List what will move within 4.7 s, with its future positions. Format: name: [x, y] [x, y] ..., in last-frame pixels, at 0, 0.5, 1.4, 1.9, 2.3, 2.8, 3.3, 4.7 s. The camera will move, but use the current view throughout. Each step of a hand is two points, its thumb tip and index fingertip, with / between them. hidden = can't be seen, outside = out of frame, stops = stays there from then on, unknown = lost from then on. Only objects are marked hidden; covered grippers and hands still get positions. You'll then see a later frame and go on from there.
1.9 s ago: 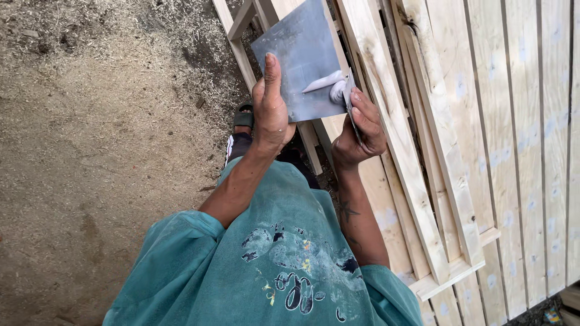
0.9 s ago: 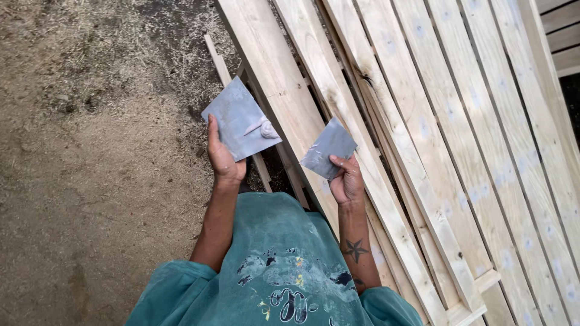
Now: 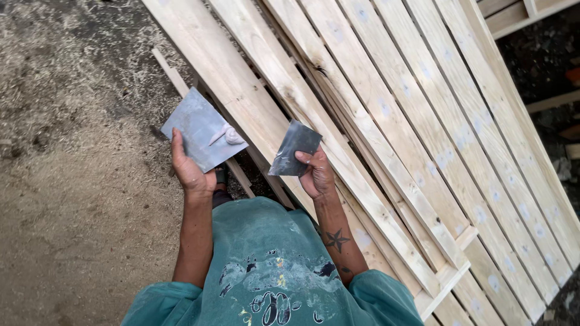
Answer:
large metal scraper plate: [203, 130] [240, 121] [202, 97] [142, 139] [152, 141] [149, 133] [159, 124] [209, 103]
small metal scraper: [295, 149] [323, 142] [309, 121] [324, 63] [325, 81] [326, 88] [348, 108] [331, 127]
left hand: [174, 132]/[186, 118] [211, 122]/[228, 108] [185, 111]/[201, 110] [119, 144]/[132, 142] [132, 141]/[145, 141] [128, 133]/[142, 132] [138, 121]/[152, 124] [185, 102]/[196, 109]
right hand: [299, 155]/[302, 137] [325, 150]/[326, 140] [315, 124]/[307, 118] [331, 72]/[327, 62] [319, 100]/[317, 78] [320, 104]/[316, 86] [357, 115]/[349, 103] [337, 125]/[329, 118]

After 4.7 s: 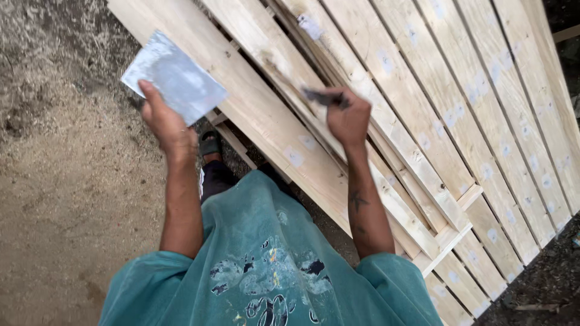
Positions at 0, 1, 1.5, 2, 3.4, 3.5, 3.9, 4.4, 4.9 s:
large metal scraper plate: [174, 79] [123, 130] [134, 125] [149, 136] [226, 129] [224, 129] [209, 133] [166, 136] [184, 130]
small metal scraper: [323, 97] [312, 31] [325, 46] [348, 76] [362, 108] [357, 99] [319, 36] [347, 51] [363, 50]
left hand: [142, 85]/[161, 87] [91, 133]/[118, 126] [103, 129]/[127, 121] [119, 138]/[137, 129] [204, 120]/[222, 115] [202, 122]/[219, 117] [184, 129]/[200, 121] [141, 136]/[156, 126] [159, 130]/[174, 121]
right hand: [330, 94]/[319, 87] [311, 51]/[301, 30] [333, 63]/[317, 43] [356, 76]/[345, 62] [362, 108]/[367, 105] [359, 101]/[362, 97] [334, 31]/[316, 23] [353, 64]/[336, 51] [372, 50]/[358, 52]

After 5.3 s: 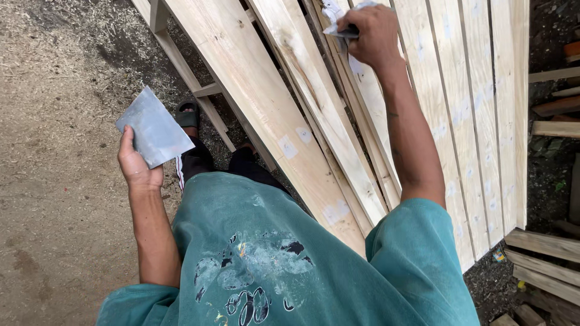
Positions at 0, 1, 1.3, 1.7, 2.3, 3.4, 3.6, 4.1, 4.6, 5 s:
large metal scraper plate: [154, 129] [259, 85] [252, 94] [190, 91] [104, 108] [109, 104] [105, 107] [95, 106] [164, 95] [124, 99]
small metal scraper: [344, 30] [325, 135] [304, 138] [355, 85] [312, 49] [311, 42] [309, 41] [325, 22] [367, 40] [337, 40]
left hand: [127, 127]/[140, 115] [224, 87]/[244, 77] [219, 100]/[247, 90] [148, 105]/[180, 96] [65, 123]/[79, 108] [74, 116]/[83, 104] [71, 120]/[81, 108] [59, 116]/[72, 104] [127, 98]/[141, 90] [86, 99]/[106, 94]
right hand: [354, 30]/[345, 30] [322, 137]/[330, 141] [298, 142]/[303, 151] [341, 94]/[351, 87] [319, 48]/[313, 39] [315, 49]/[307, 41] [309, 44]/[308, 36] [319, 29]/[323, 22] [364, 49]/[371, 35] [329, 53]/[334, 26]

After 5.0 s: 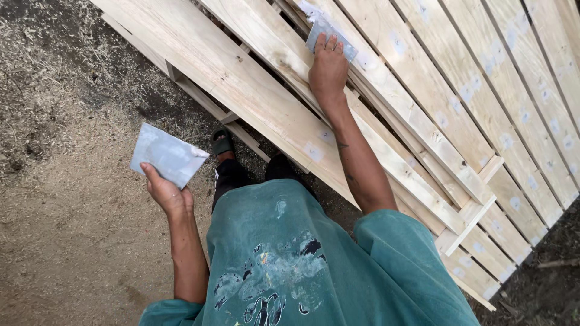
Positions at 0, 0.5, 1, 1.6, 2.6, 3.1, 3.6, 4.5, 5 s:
large metal scraper plate: [168, 156] [146, 144] [147, 163] [212, 119] [254, 104] [283, 132] [284, 131] [306, 140] [249, 187]
small metal scraper: [331, 42] [350, 52] [339, 38] [377, 113] [456, 153] [472, 164] [457, 178] [410, 227] [321, 251]
left hand: [141, 166]/[154, 156] [118, 158]/[136, 145] [121, 175]/[135, 163] [187, 125]/[200, 121] [239, 116]/[229, 103] [276, 133]/[267, 126] [277, 130]/[265, 127] [301, 143]/[293, 126] [241, 191]/[248, 166]
right hand: [327, 56]/[325, 30] [353, 67]/[338, 46] [338, 36]/[340, 36] [385, 115]/[371, 109] [462, 165]/[458, 152] [481, 174]/[475, 163] [450, 185]/[455, 176] [407, 229]/[413, 226] [314, 260]/[320, 253]

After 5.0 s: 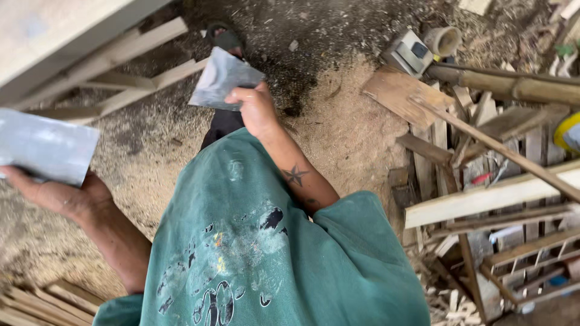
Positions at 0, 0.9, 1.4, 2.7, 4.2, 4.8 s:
large metal scraper plate: [43, 148] [96, 198] [99, 191] [136, 55] outside outside
small metal scraper: [225, 81] outside [191, 22] [212, 35] outside outside
left hand: [2, 173]/[6, 139] [66, 221]/[71, 196] [67, 212]/[75, 196] [122, 87]/[138, 61] outside outside
right hand: [232, 97]/[227, 83] [237, 5]/outside [196, 35]/[192, 17] [212, 48]/[209, 43] outside outside

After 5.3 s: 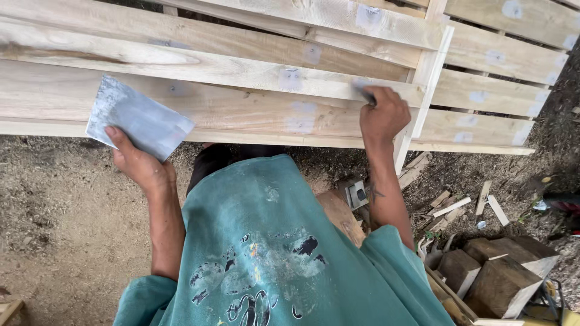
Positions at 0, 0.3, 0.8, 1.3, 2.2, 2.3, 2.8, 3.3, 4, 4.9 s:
large metal scraper plate: [138, 118] [117, 123] [119, 143] [156, 112] [138, 193] [100, 213] outside outside outside outside
small metal scraper: [364, 93] [360, 78] [294, 44] [342, 56] [211, 144] [200, 145] [22, 258] outside [10, 69] [65, 9]
left hand: [106, 130]/[123, 117] [90, 141]/[106, 126] [88, 157]/[104, 141] [126, 128]/[141, 106] [123, 229]/[148, 202] [94, 246]/[132, 226] outside/[7, 268] outside outside outside
right hand: [370, 102]/[363, 92] [371, 80]/[357, 73] [313, 35]/[302, 24] [341, 60]/[330, 50] [219, 138]/[194, 144] [202, 138]/[176, 144] [25, 261]/[11, 261] [4, 171]/[2, 156] outside/[13, 59] [68, 10]/outside

